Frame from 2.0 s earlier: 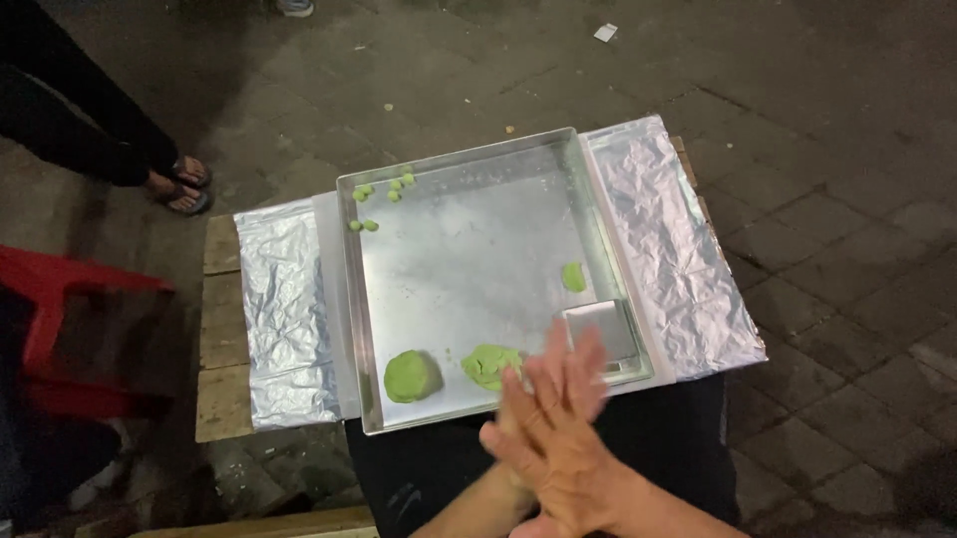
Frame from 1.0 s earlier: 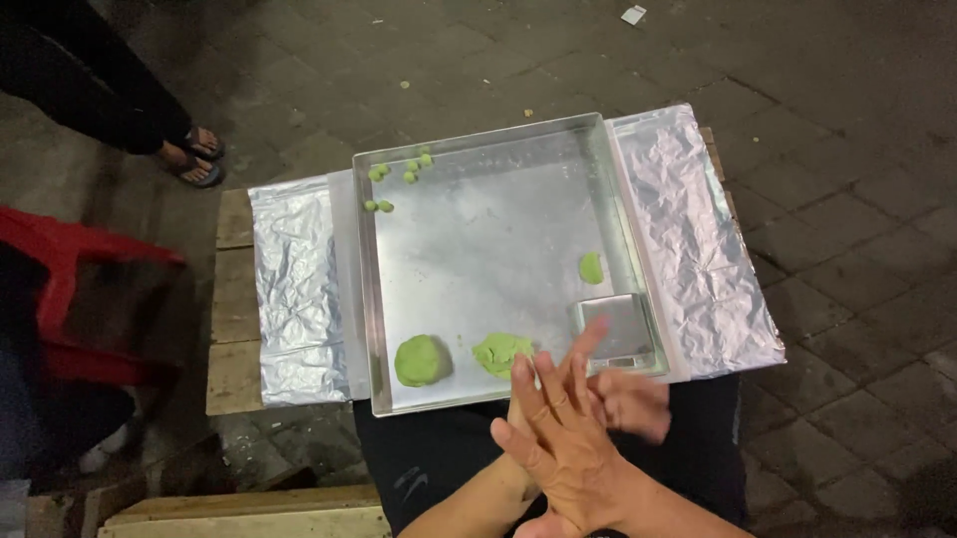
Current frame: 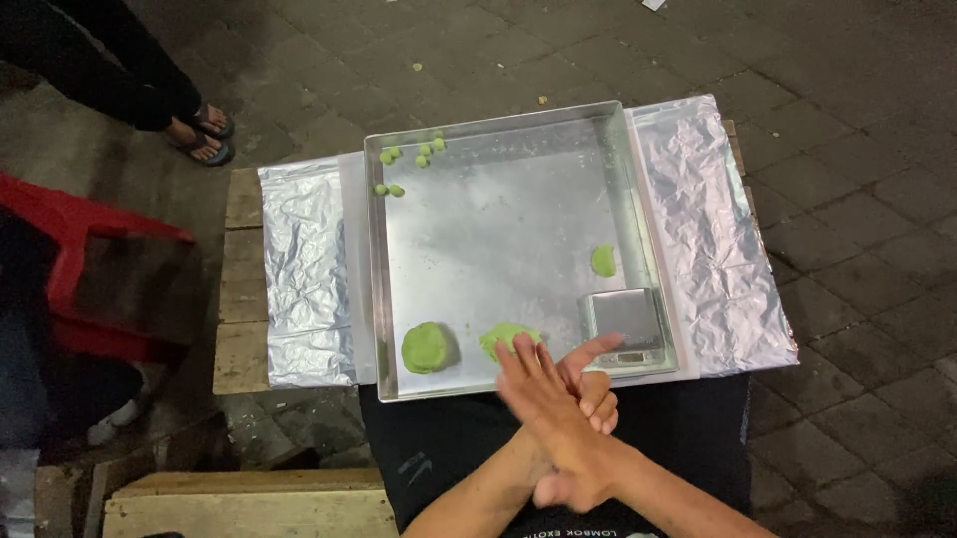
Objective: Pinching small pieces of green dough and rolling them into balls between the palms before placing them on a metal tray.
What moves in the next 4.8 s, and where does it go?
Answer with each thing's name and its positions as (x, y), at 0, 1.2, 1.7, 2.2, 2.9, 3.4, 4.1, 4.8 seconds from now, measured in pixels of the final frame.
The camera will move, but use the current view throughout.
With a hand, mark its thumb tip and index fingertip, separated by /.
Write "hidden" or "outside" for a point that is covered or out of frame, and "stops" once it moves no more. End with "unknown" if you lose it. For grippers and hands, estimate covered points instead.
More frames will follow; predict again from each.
small piece of green dough: hidden (566, 354) (567, 361) (566, 355) (576, 358) (578, 362) stops
left hand: (522, 345)/(623, 337) (555, 354)/(562, 320) (575, 369)/(561, 339) (574, 363)/(564, 339) (579, 357)/(574, 360) (570, 347)/(579, 352) (579, 359)/(572, 358) (560, 346)/(564, 322)
right hand: (545, 493)/(498, 379) (572, 361)/(577, 344) (573, 371)/(579, 357) (571, 368)/(578, 355) (579, 378)/(589, 363) (581, 373)/(593, 364) (579, 379)/(591, 360) (589, 372)/(597, 363)

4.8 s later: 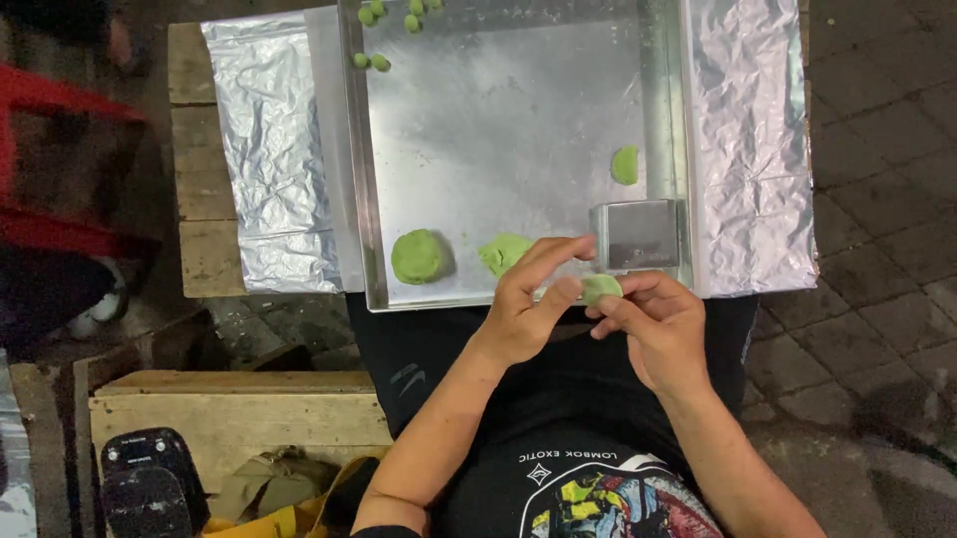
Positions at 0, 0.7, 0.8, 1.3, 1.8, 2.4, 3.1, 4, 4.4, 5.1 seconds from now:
left hand: (582, 275)/(589, 246) (607, 291)/(594, 297) (600, 285)/(600, 297) (578, 272)/(592, 283) (583, 278)/(587, 264) (595, 291)/(587, 287) (583, 290)/(574, 276) (591, 292)/(581, 268) (586, 288)/(581, 268) (579, 282)/(585, 279)

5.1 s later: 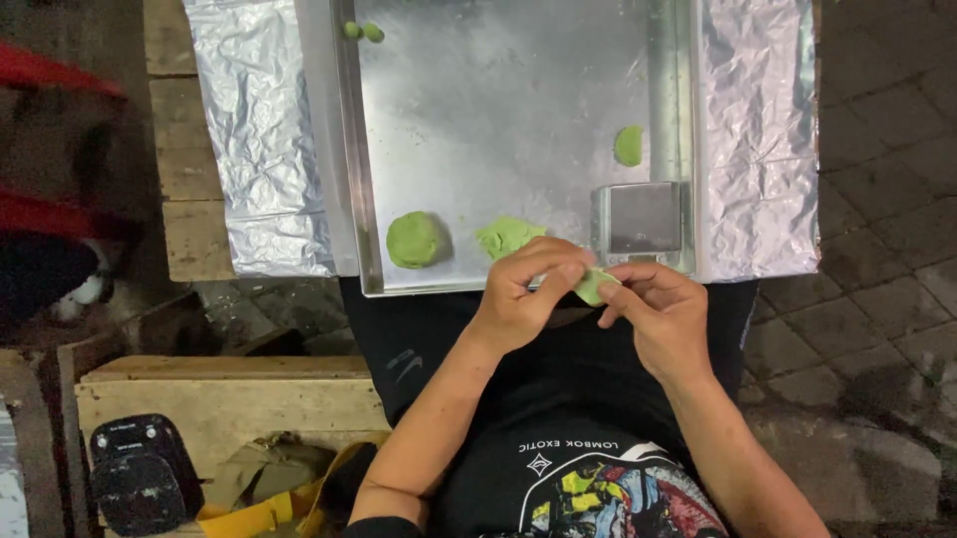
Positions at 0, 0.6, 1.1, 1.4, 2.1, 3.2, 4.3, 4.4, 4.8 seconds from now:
small piece of green dough: (594, 285) (588, 284) (591, 283) (597, 278) (601, 290) (607, 285) (599, 301) stops
left hand: (584, 266)/(591, 263) (590, 283)/(582, 258) (589, 279)/(585, 265) (591, 275)/(589, 244) (595, 280)/(597, 272) (597, 297)/(601, 285) (597, 308)/(597, 284) (576, 289)/(580, 279) (588, 299)/(590, 291)
right hand: (604, 287)/(612, 276) (599, 289)/(604, 280) (600, 290)/(605, 279) (606, 282)/(610, 273) (599, 284)/(605, 272) (611, 306)/(610, 278) (611, 310)/(615, 296) (619, 310)/(624, 298) (606, 312)/(614, 301)

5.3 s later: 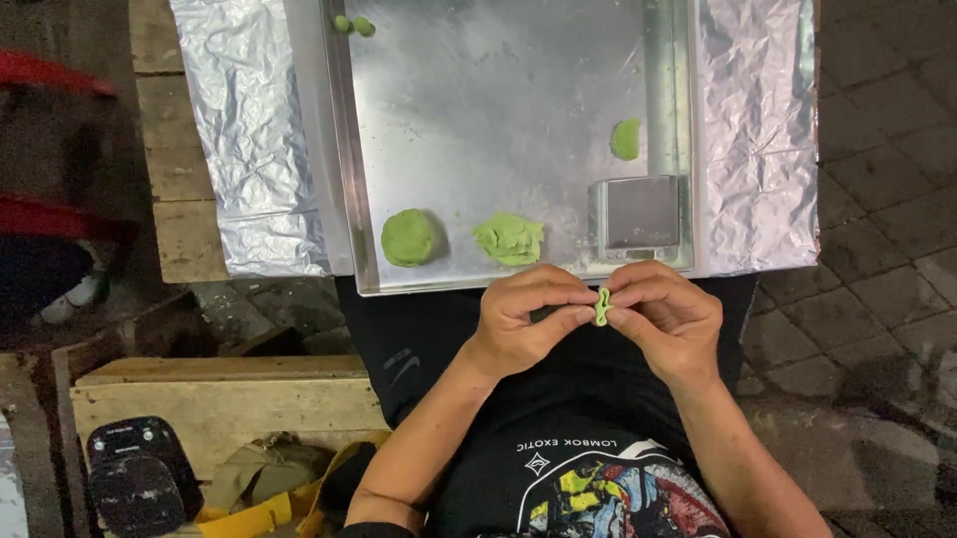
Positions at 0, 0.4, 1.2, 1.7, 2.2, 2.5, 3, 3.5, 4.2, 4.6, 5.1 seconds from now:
right hand: (605, 311)/(613, 302) (604, 312)/(607, 300) (617, 306)/(614, 289) (605, 316)/(601, 300) (602, 321)/(600, 295) (606, 320)/(601, 284) (601, 316)/(600, 293) (602, 315)/(601, 294) (610, 318)/(612, 296) (600, 318)/(605, 294) (592, 320)/(597, 296)

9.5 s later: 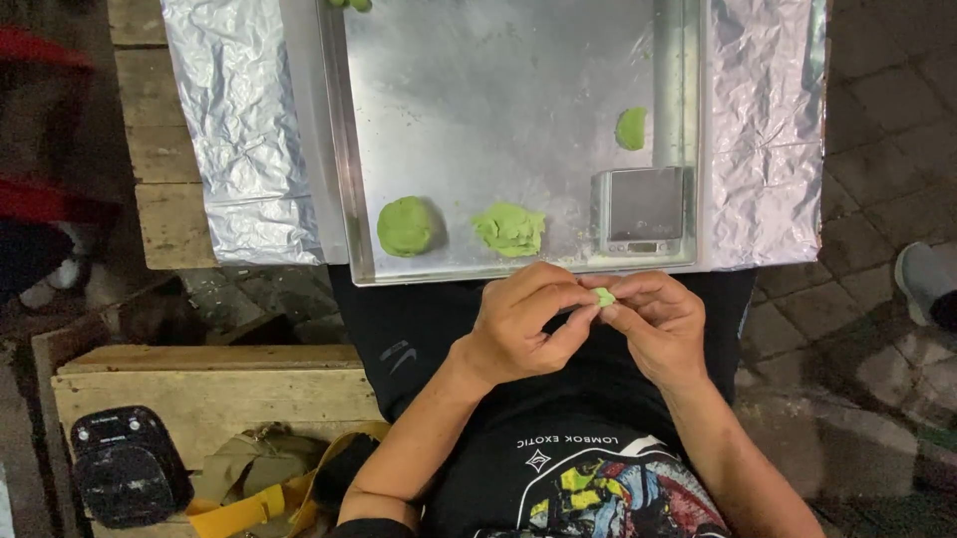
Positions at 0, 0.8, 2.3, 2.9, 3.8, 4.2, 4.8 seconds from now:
small piece of green dough: (604, 297) (603, 298) (591, 344) hidden hidden hidden hidden
left hand: (593, 295)/(596, 299) (590, 293)/(597, 298) (550, 274)/(589, 174) (500, 293)/(612, 214) (508, 286)/(614, 225) (513, 264)/(595, 191) (532, 262)/(618, 198)
right hand: (601, 305)/(611, 291) (601, 308)/(608, 296) (600, 463)/(615, 235) (575, 453)/(580, 297) (550, 443)/(578, 294) (524, 489)/(510, 364) (531, 495)/(510, 370)

